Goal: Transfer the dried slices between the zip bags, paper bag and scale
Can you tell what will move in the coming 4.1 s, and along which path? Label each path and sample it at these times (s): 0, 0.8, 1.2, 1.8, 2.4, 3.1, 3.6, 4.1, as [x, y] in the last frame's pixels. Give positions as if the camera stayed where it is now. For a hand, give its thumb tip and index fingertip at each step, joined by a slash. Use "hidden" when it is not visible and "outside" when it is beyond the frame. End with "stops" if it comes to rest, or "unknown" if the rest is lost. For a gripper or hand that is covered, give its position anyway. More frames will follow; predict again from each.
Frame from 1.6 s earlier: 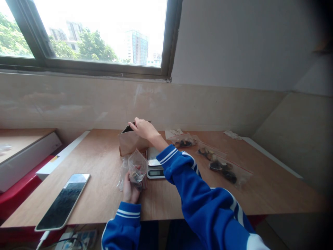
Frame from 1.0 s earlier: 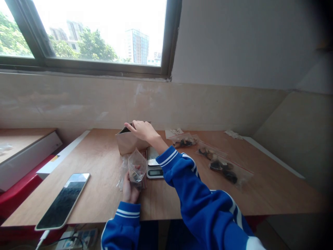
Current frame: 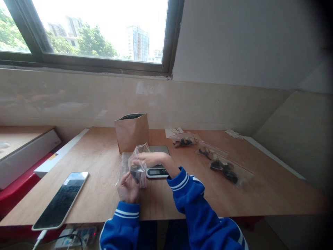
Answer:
clear zip bag: [139, 165] [140, 164] [136, 162] [133, 160] [133, 161] [133, 161] [133, 160] [136, 160]
dried brown slices: [135, 169] [137, 159] [146, 150] [141, 109] [138, 115] hidden hidden hidden
left hand: [130, 172]/[132, 160] [131, 168]/[132, 160] [131, 169]/[130, 160] [128, 170]/[127, 161] [128, 172]/[127, 161] [128, 171]/[127, 161] [123, 171]/[124, 159] [131, 172]/[128, 157]
right hand: [135, 167]/[136, 170] [137, 167]/[133, 159] [141, 157]/[141, 155] [143, 112]/[139, 107] [138, 119]/[136, 113] [136, 122]/[131, 120] [139, 146]/[138, 144] [147, 154]/[145, 154]

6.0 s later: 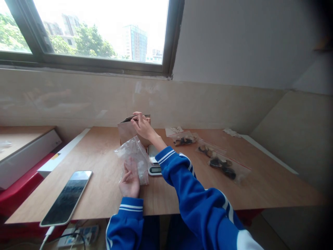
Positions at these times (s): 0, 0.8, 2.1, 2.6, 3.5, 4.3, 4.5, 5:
clear zip bag: [133, 157] [153, 161] [141, 164] stops
clear zip bag: [184, 140] [184, 140] [184, 139] [188, 145] [157, 183] [157, 175] [160, 172] [160, 171]
left hand: [132, 173]/[125, 160] [140, 168]/[142, 162] [126, 167]/[123, 161] [128, 167]/[127, 161] [143, 168]/[152, 173] [152, 166]/[153, 175] [156, 168]/[156, 174] [157, 169]/[157, 178]
right hand: [133, 120]/[133, 114] [159, 143]/[157, 145] [182, 147]/[182, 138] [184, 148]/[185, 145] [166, 175]/[157, 175] [154, 176]/[156, 183] [156, 173]/[158, 181] [161, 170]/[166, 178]

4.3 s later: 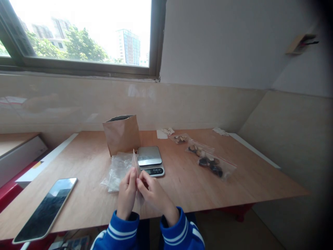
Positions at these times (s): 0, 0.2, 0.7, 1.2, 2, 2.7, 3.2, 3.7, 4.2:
clear zip bag: [137, 179] [140, 176] [142, 175] [156, 170] [143, 172] [151, 180] [141, 176] [134, 172] [128, 173]
bunch of dried brown slices: hidden hidden hidden [155, 168] [136, 175] [146, 176] [148, 173] [153, 165] [145, 123]
left hand: [136, 170]/[138, 180] [141, 172]/[142, 178] [142, 172]/[143, 182] [129, 169]/[138, 183] [131, 168]/[139, 165] [141, 173]/[145, 171] [130, 169]/[137, 166] [125, 172]/[132, 165] [123, 176]/[126, 165]
right hand: [137, 180]/[140, 187] [140, 177]/[142, 186] [147, 174]/[152, 181] [172, 166]/[172, 175] [158, 172]/[154, 170] [143, 185]/[146, 167] [142, 183]/[148, 167] [154, 166]/[157, 161] [142, 124]/[150, 121]

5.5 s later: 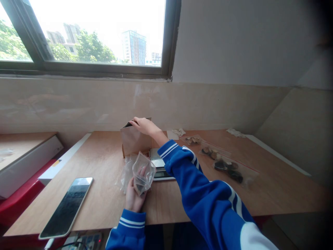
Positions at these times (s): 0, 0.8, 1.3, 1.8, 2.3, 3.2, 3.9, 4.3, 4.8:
clear zip bag: [143, 174] [142, 171] [147, 167] [150, 170] [142, 168] [135, 163] [136, 165] [136, 165] [145, 173]
dried brown slice: [140, 186] [143, 181] [148, 168] [150, 168] [147, 168] [152, 128] [137, 117] hidden hidden
left hand: [136, 176]/[140, 166] [139, 183]/[141, 164] [144, 176]/[144, 167] [146, 178]/[144, 175] [142, 175]/[140, 175] [133, 177]/[130, 168] [133, 177]/[132, 168] [132, 177]/[132, 169] [139, 177]/[139, 170]
right hand: [131, 124]/[132, 124] [146, 175]/[146, 177] [146, 180]/[140, 173] [145, 174]/[140, 173] [142, 168]/[139, 165] [156, 120]/[150, 121] [134, 116]/[137, 114] [132, 119]/[133, 124] [146, 150]/[147, 152]

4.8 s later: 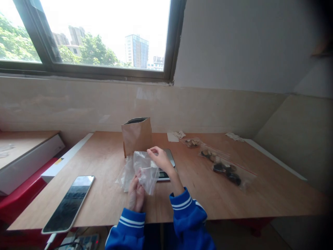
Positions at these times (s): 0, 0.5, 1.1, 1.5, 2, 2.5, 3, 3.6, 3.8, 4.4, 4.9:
clear zip bag: [234, 174] [234, 174] [234, 174] [234, 174] [236, 174] [237, 175] [236, 176] [208, 170] [190, 173] [170, 170] [163, 170]
left hand: [140, 176]/[141, 170] [136, 179]/[139, 174] [134, 173]/[132, 165] [124, 175]/[124, 170] [124, 174]/[122, 169] [126, 174]/[123, 169] [129, 175]/[128, 170] [129, 172]/[125, 166] [147, 173]/[150, 165] [159, 176]/[158, 179] [165, 180]/[164, 185]
right hand: [148, 150]/[149, 152] [169, 150]/[165, 151] [154, 173]/[152, 177] [197, 171]/[193, 166] [217, 176]/[223, 168] [219, 178]/[221, 176] [227, 178]/[227, 176] [214, 169]/[212, 166] [194, 167]/[190, 166] [180, 167]/[178, 172] [164, 175]/[161, 184]

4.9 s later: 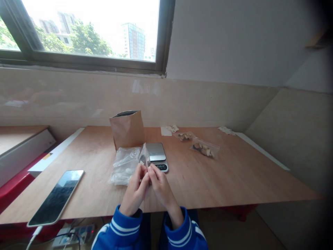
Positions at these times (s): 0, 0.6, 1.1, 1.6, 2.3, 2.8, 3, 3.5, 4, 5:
clear zip bag: [145, 163] [146, 171] [168, 167] [156, 170] [153, 171] [155, 175] [153, 176] [145, 176] [140, 176] [132, 171]
bunch of dried dark slices: hidden hidden hidden [151, 171] [147, 175] [147, 180] [148, 179] [150, 173] [145, 173] [141, 160]
left hand: [150, 173]/[149, 178] [148, 169]/[146, 178] [126, 165]/[125, 177] [144, 168]/[153, 161] [140, 168]/[147, 161] [143, 170]/[146, 163] [141, 169]/[145, 163] [139, 168]/[142, 165] [135, 168]/[140, 166] [127, 166]/[133, 162]
right hand: [149, 168]/[146, 177] [147, 171]/[148, 181] [180, 160]/[179, 172] [170, 162]/[164, 170] [155, 175]/[153, 160] [148, 182]/[146, 165] [148, 182]/[147, 169] [145, 181]/[144, 169] [138, 182]/[136, 168] [137, 165]/[138, 152]

